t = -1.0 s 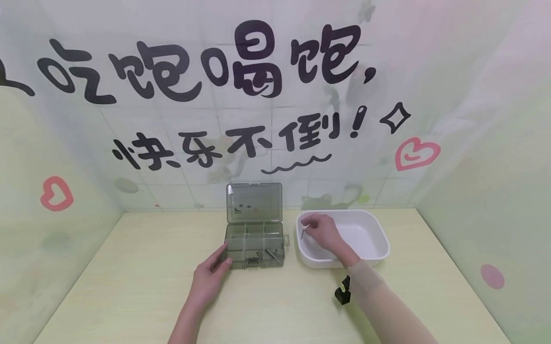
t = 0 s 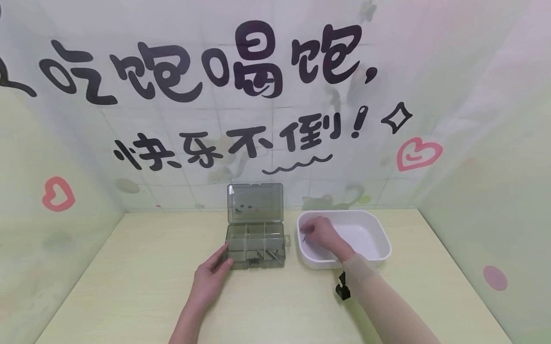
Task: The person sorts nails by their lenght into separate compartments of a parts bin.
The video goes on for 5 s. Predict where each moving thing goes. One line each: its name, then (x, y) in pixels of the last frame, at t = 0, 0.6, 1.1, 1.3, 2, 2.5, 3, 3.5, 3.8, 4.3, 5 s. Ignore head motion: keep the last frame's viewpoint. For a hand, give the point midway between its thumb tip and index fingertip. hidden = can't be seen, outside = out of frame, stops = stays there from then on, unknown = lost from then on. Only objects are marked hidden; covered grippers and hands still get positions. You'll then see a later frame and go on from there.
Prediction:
small metal nail: (304, 237) (305, 238) (305, 235) (302, 233) (293, 228) (270, 236) (256, 242) (252, 246) hidden hidden hidden
left hand: (223, 251) (223, 251) (223, 251) (223, 251) (223, 251) (223, 251) (223, 251) (223, 251) (221, 249) (214, 221) (217, 201)
right hand: (297, 235) (300, 240) (300, 237) (298, 233) (288, 229) (265, 237) (251, 243) (247, 245) (256, 235) (275, 210) (278, 199)

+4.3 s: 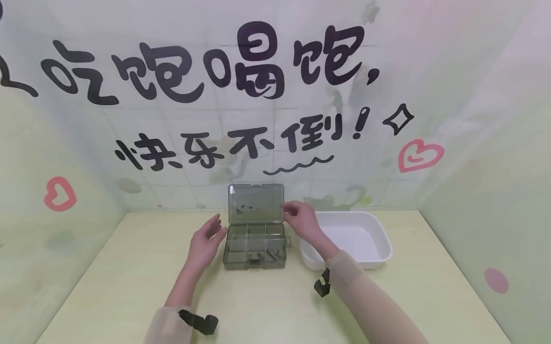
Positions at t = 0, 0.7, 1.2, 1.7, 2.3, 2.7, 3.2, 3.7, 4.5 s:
left hand: (215, 221) (218, 202) (220, 195) (224, 195) (222, 197) (228, 201) (225, 206) (226, 217) (228, 232)
right hand: (276, 211) (279, 200) (277, 195) (276, 195) (273, 196) (273, 201) (273, 210) (273, 220) (269, 234)

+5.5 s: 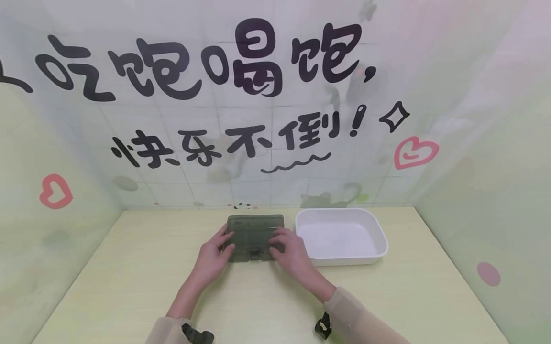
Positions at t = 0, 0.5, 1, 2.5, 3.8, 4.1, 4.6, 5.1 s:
right hand: (263, 246) (261, 248) (253, 249) (247, 246) stops

